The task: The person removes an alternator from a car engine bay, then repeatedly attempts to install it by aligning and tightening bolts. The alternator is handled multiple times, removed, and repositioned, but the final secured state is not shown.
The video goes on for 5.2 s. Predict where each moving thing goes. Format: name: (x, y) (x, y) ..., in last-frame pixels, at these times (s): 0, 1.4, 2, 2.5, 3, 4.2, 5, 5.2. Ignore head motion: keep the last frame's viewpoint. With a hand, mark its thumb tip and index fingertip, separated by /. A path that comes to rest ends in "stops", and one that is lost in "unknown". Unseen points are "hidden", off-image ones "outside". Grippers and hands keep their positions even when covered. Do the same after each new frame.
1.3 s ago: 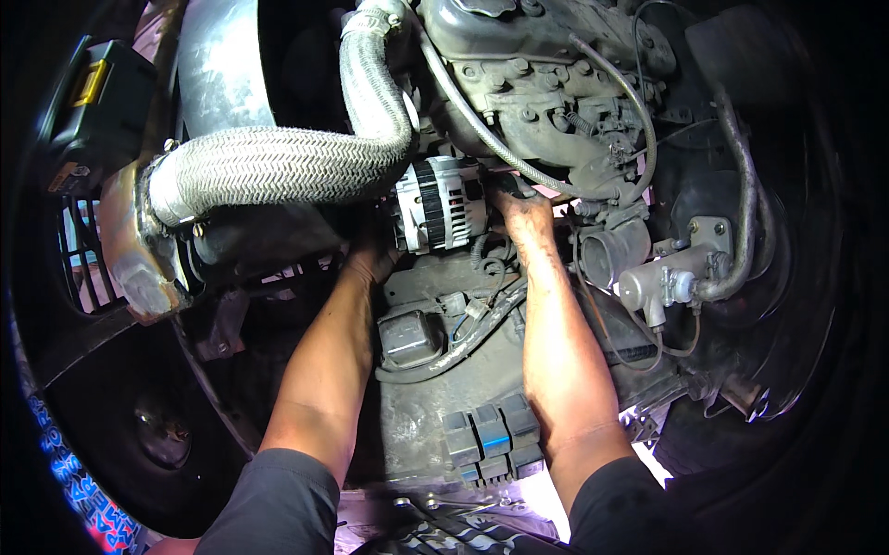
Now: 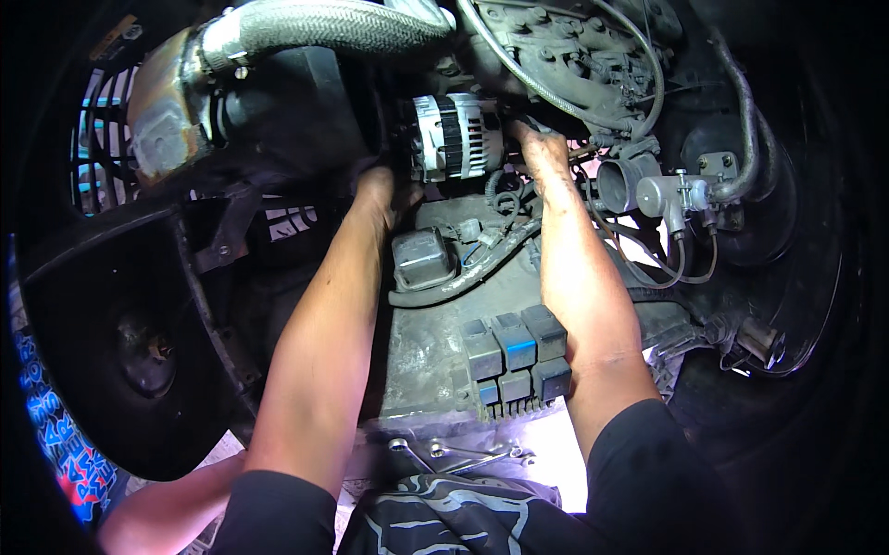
left hand: (390, 152)/(413, 159) (428, 227)/(417, 230) (435, 231)/(425, 232) (435, 233)/(423, 232) (436, 235)/(424, 231) (437, 188)/(398, 165) stops

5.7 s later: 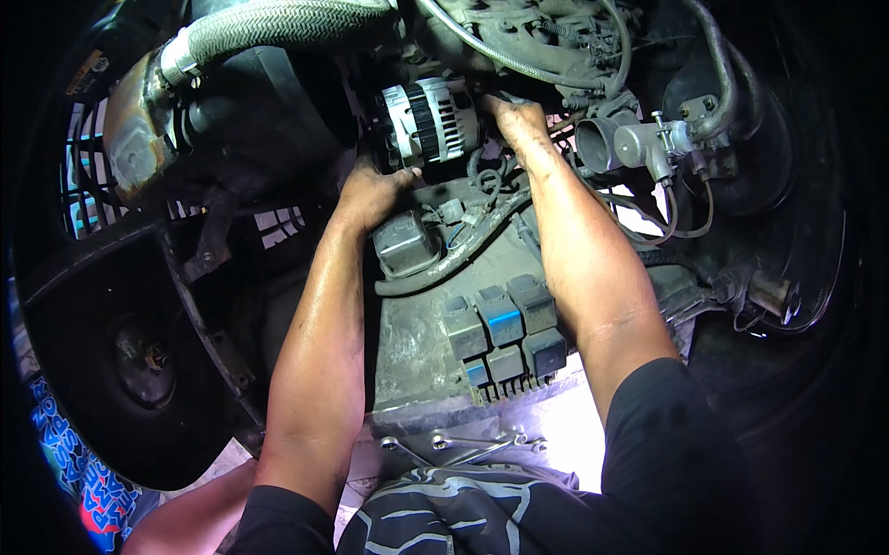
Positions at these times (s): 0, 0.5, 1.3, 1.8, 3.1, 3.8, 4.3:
left hand: (421, 172)/(383, 155) (419, 173)/(378, 156) (409, 195)/(371, 185) (463, 232)/(439, 208) (463, 236)/(440, 238) (459, 238)/(438, 232) (425, 165)/(370, 141)

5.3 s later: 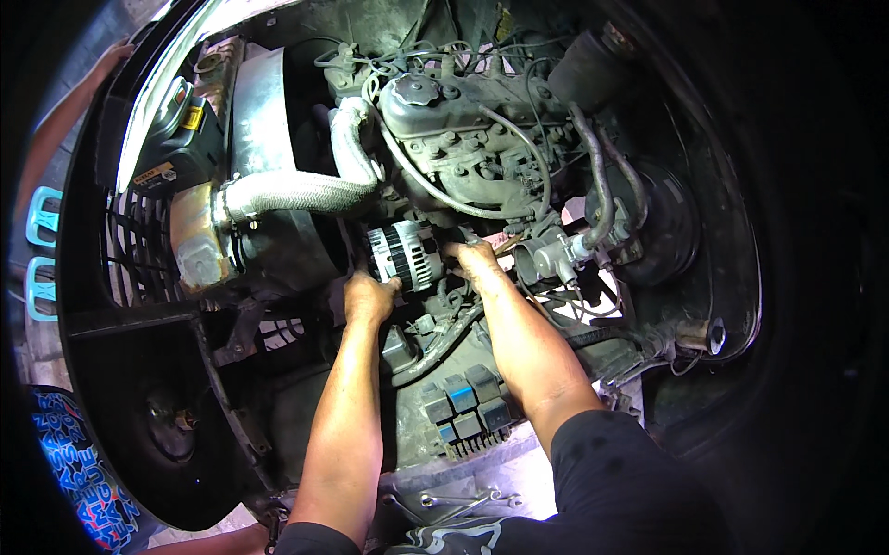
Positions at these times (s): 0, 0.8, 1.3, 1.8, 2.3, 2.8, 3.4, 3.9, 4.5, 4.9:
left hand: (397, 281)/(367, 260) (405, 327)/(374, 323) (406, 331)/(384, 335) (402, 332)/(382, 335) (399, 333)/(379, 335) (399, 333)/(380, 334) (398, 333)/(379, 335) stops

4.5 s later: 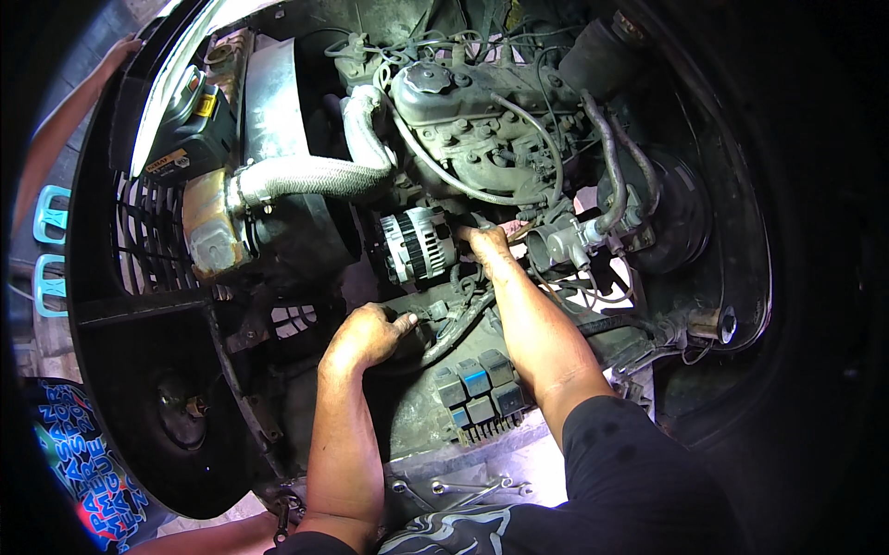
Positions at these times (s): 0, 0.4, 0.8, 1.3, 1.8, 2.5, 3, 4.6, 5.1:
left hand: (412, 319)/(390, 323) (414, 319)/(387, 326) (414, 316)/(388, 325) (380, 248)/(384, 257) (379, 250)/(385, 250) (379, 250)/(384, 250) (378, 250)/(382, 250) (365, 254)/(382, 244) (372, 248)/(387, 242)

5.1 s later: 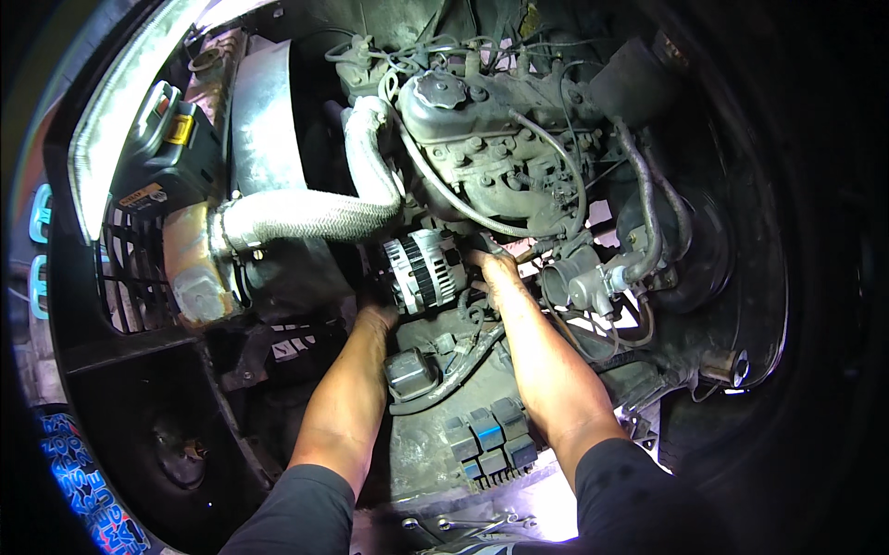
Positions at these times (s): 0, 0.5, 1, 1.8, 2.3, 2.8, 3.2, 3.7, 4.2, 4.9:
silver alternator: (424, 269) (430, 290) (405, 507) outside outside (592, 537) stops
left hand: (374, 266)/(390, 260) (374, 288)/(395, 276) (314, 423)/(334, 409) (546, 516)/(547, 491) (567, 505)/(560, 468) outside (185, 466)/(130, 434) (189, 466)/(143, 434) stops
right hand: (467, 254)/(470, 247) (489, 262)/(496, 268) (538, 418)/(541, 355) (631, 507)/(628, 486) (629, 486)/(630, 467) (636, 480)/(640, 454) (657, 502)/(647, 470) unknown

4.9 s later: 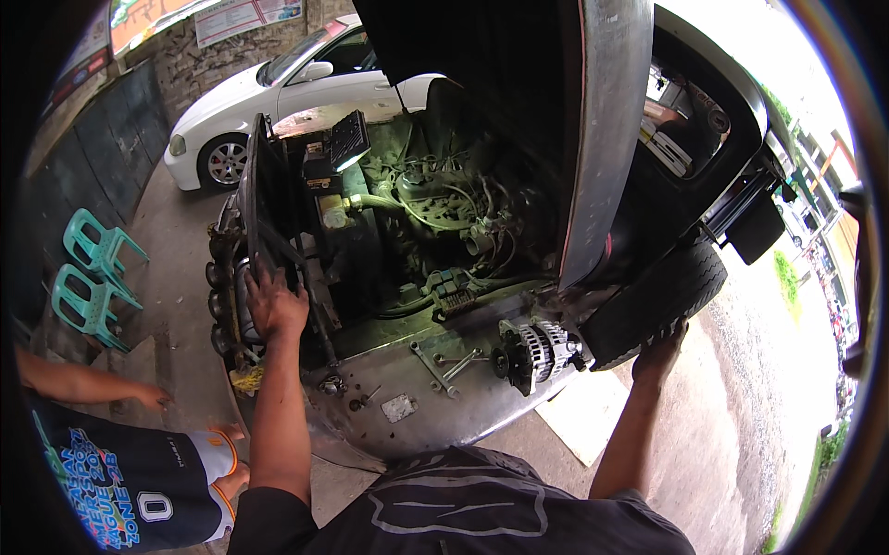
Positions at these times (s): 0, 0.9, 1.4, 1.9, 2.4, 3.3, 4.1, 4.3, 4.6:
left hand: (297, 289)/(278, 269) (293, 294)/(275, 277) (293, 291)/(274, 275) (293, 290)/(274, 274) (293, 290)/(276, 273) (292, 291)/(273, 274) (293, 291)/(274, 274) (298, 292)/(280, 275) (399, 296)/(394, 279)
right hand: (685, 322)/(680, 314) (569, 364)/(566, 363) (575, 357)/(570, 360) (575, 355)/(570, 366) (575, 357)/(571, 366) (578, 359)/(570, 367) (573, 372)/(572, 385) (580, 383)/(580, 397) (474, 278)/(473, 282)

